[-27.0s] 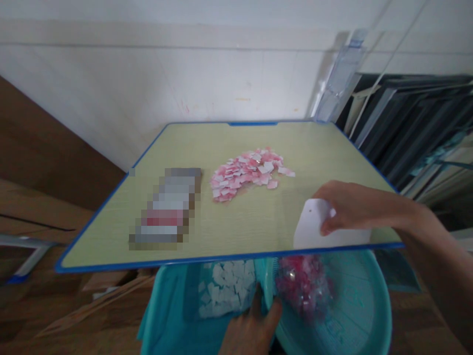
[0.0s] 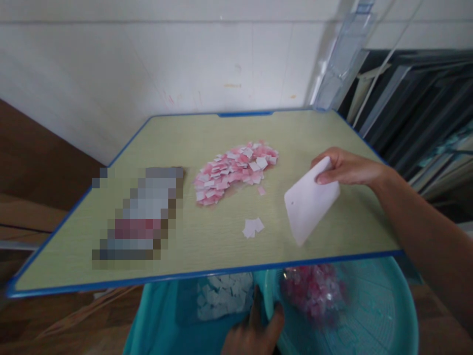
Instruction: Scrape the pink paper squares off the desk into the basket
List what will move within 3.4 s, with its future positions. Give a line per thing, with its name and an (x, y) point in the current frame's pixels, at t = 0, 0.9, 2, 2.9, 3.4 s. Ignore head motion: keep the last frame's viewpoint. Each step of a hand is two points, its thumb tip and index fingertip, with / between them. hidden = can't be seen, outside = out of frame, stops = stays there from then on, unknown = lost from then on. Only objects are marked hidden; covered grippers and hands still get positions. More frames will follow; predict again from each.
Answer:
white plastic scraper card: (311, 201) (325, 206) (323, 195) (309, 167) (303, 163)
left hand: (258, 341)/(280, 308) (261, 352)/(280, 308) (264, 349)/(282, 306) unknown
right hand: (316, 184)/(318, 183) (328, 191)/(331, 187) (331, 180)/(330, 179) (317, 160)/(321, 160) (318, 160)/(321, 159)

